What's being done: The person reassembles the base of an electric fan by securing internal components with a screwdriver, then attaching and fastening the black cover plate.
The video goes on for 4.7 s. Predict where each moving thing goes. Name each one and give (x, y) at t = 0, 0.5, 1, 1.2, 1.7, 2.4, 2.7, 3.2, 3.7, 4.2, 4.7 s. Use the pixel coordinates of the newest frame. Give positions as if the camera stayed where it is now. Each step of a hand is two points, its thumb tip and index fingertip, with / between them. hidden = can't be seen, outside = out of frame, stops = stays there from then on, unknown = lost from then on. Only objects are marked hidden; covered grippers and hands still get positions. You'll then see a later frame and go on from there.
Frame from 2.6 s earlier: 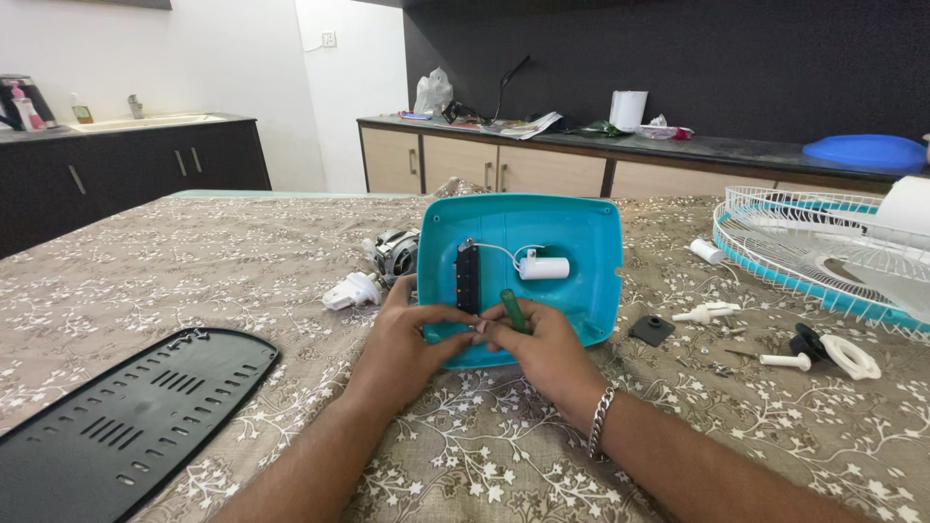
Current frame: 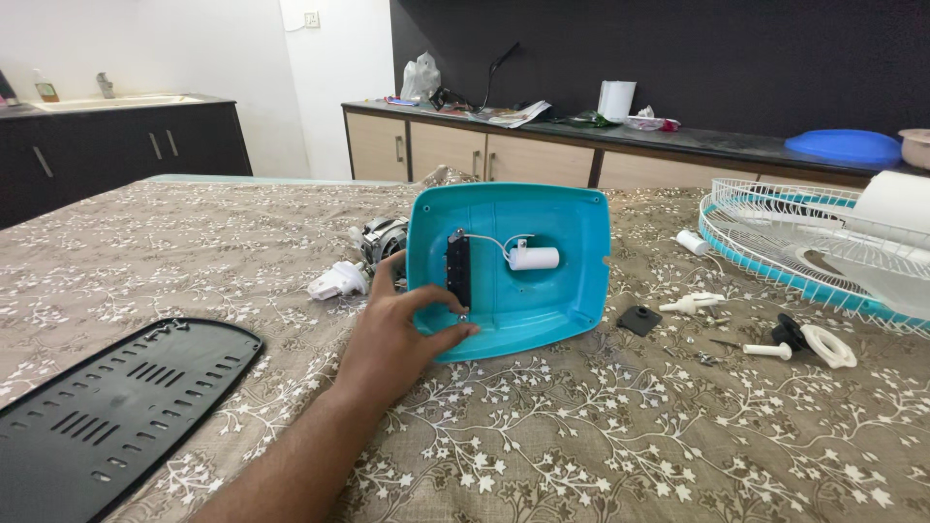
teal plastic fan base: (507, 269) (507, 268) (505, 267) (499, 268) (511, 265) (505, 241) (487, 213) (498, 227) (496, 228) (504, 233) (513, 235)
green-handled screwdriver: hidden hidden hidden (517, 192) (532, 280) (527, 244) (533, 225) (527, 264) (525, 263) (496, 275) (499, 275)
left hand: (470, 335)/(460, 308) (464, 334)/(462, 309) (460, 331)/(464, 307) (470, 332)/(462, 305) (459, 321)/(454, 283) (411, 226)/(457, 254) (404, 236)/(440, 235) (400, 245)/(432, 240) (399, 247)/(426, 241) (407, 245)/(436, 243) (417, 245)/(443, 239)

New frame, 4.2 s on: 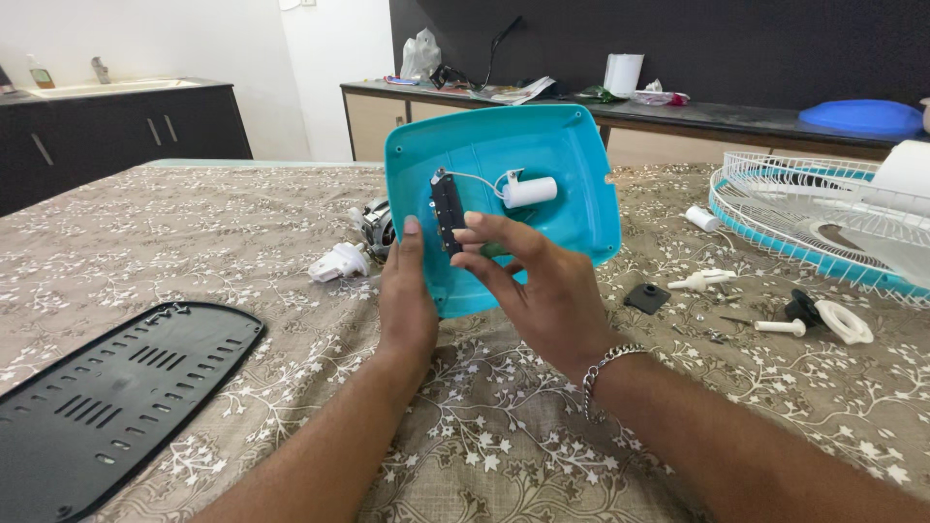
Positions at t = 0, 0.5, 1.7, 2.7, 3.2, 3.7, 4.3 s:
green-handled screwdriver: (494, 250) (497, 249) (489, 254) (488, 249) (487, 255) (478, 271) (469, 289)
right hand: (464, 267)/(482, 210) (473, 265)/(476, 210) (479, 277)/(483, 201) (486, 265)/(478, 207) (478, 270)/(468, 217) (483, 274)/(466, 217) (467, 300)/(448, 263)

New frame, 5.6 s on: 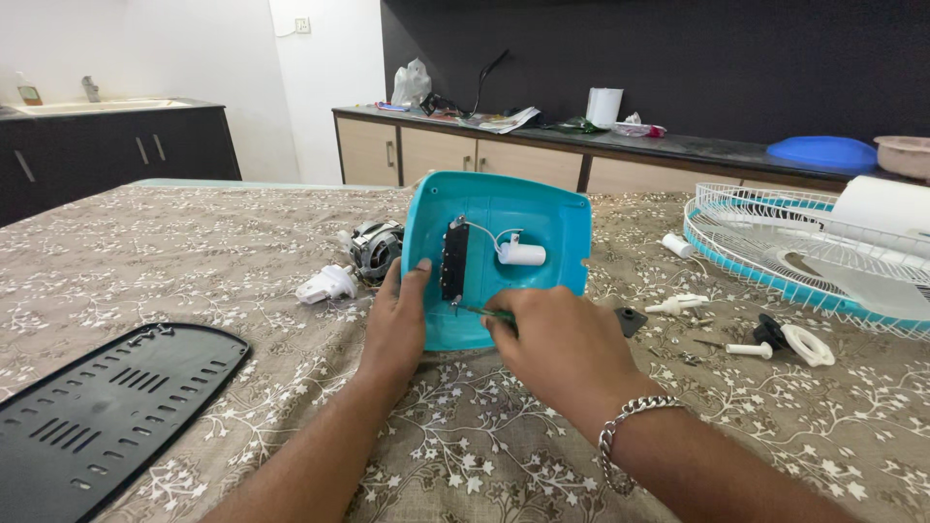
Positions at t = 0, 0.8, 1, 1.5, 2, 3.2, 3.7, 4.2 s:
teal plastic fan base: (497, 260) (505, 262) (501, 265) (496, 263) (496, 264) (486, 263) (473, 280) (476, 288)
green-handled screwdriver: (497, 315) (487, 321) (492, 328) (496, 325) (479, 323) (558, 324) (669, 384) (679, 388)
left hand: (421, 263)/(419, 257) (447, 276)/(444, 273) (431, 271)/(429, 263) (419, 270)/(429, 265) (428, 272)/(430, 264) (413, 290)/(416, 264) (389, 318)/(396, 285) (294, 329)/(287, 321)
right hand: (489, 325)/(492, 315) (495, 327)/(482, 341) (504, 335)/(489, 353) (488, 331)/(487, 328) (487, 331)/(495, 339) (543, 299)/(528, 318) (645, 367)/(648, 357) (596, 331)/(615, 328)

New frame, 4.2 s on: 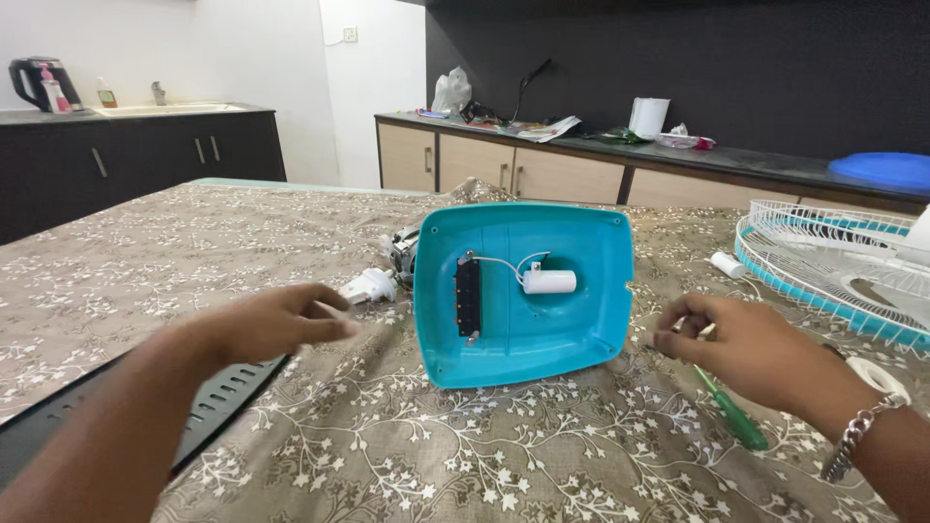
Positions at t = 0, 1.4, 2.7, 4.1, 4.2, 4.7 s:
teal plastic fan base: (523, 293) (506, 276) stops
black vented cover plate: (203, 402) (212, 430) (522, 459) (511, 460) stops
bunch of small silver screws: hidden (291, 345) (578, 389) hidden hidden (568, 398)
left hand: (348, 325)/(339, 317) (206, 356)/(227, 356) (572, 420)/(558, 381) (566, 410)/(560, 390) (569, 413)/(556, 392) (588, 380)/(579, 362)
right hand: (648, 344)/(667, 342) (522, 359)/(519, 349) (597, 380)/(592, 370) (660, 317)/(589, 342) (656, 319)/(589, 341) (644, 321)/(591, 342)

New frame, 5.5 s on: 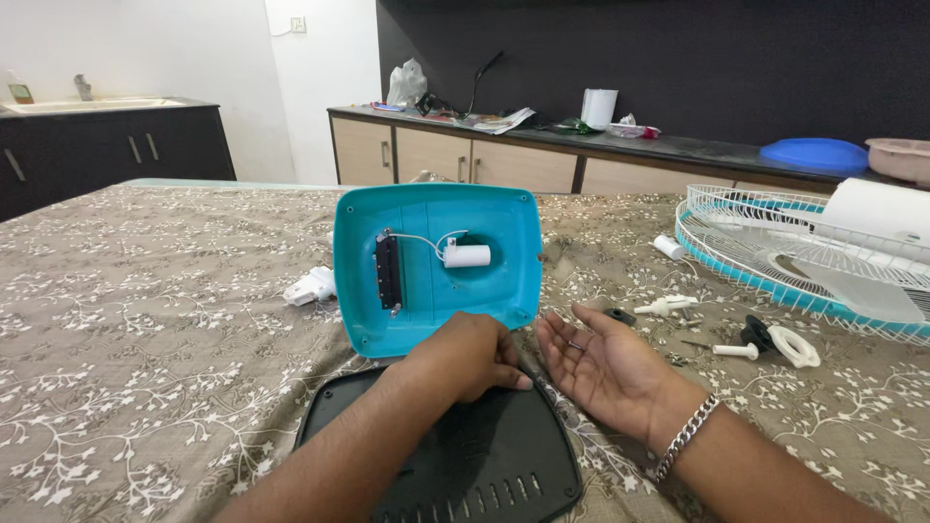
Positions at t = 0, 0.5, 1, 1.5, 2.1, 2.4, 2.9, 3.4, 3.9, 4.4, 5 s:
black vented cover plate: (443, 450) (443, 450) (443, 450) (443, 450) (443, 450) (443, 450) (443, 450) (435, 447) (423, 264) (444, 236) (442, 270)
left hand: (522, 391)/(503, 372) (498, 380)/(487, 375) (554, 333)/(564, 314) (514, 357)/(508, 340) (493, 374)/(491, 360) (493, 372)/(492, 357) (390, 390)/(371, 380) (344, 416)/(317, 374) (317, 240)/(318, 233) (319, 260)/(323, 219) (345, 281)/(335, 267)
right hand: (577, 306)/(550, 323) (578, 306)/(544, 324) (580, 315)/(549, 322) (578, 308)/(597, 333) (564, 289)/(573, 305) (557, 316)/(570, 317) (578, 302)/(586, 311) (516, 407)/(533, 366) (578, 275)/(547, 352) (559, 264)/(539, 257) (542, 275)/(544, 260)

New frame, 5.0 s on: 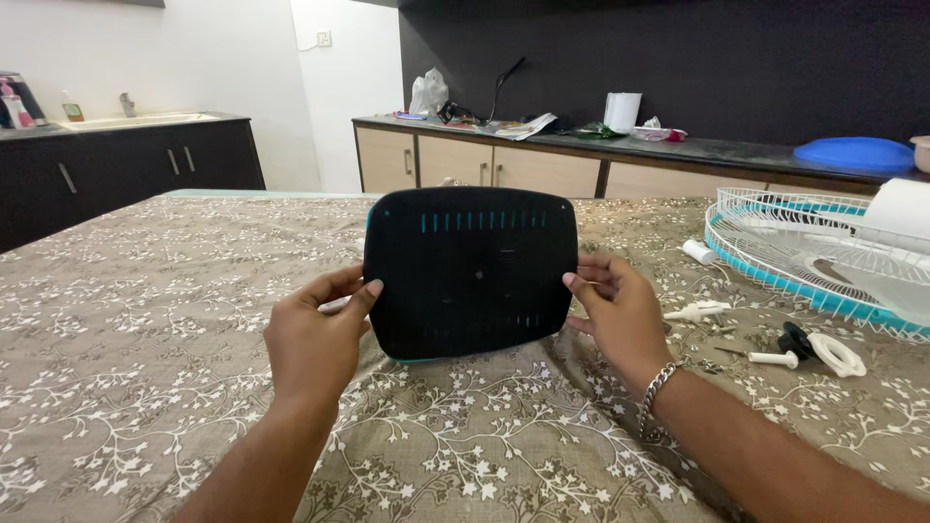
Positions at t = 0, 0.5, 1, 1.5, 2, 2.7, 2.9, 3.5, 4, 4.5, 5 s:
teal plastic fan base: (468, 273) (464, 271) (470, 273) (465, 289) (468, 289) (474, 290) (476, 294) (476, 288) (470, 286) (459, 285) (461, 288)
black vented cover plate: (474, 275) (469, 278) (474, 280) (470, 289) (473, 290) (476, 292) (478, 295) (479, 291) (473, 286) (461, 288) (464, 290)
left hand: (376, 285)/(366, 271) (383, 278)/(359, 252) (361, 268)/(354, 230) (356, 271)/(347, 235) (377, 276)/(362, 239) (387, 219)/(397, 238) (390, 219)/(397, 241) (437, 353)/(385, 276) (433, 366)/(397, 291) (384, 252)/(376, 247) (487, 215)/(458, 180)
right hand: (570, 279)/(573, 264) (564, 270)/(558, 260) (574, 274)/(571, 253) (572, 283)/(579, 241) (573, 250)/(570, 249) (566, 224)/(551, 241) (558, 215)/(547, 236) (531, 332)/(557, 271) (534, 356)/(546, 309) (543, 322)/(549, 324) (547, 323)/(550, 323)

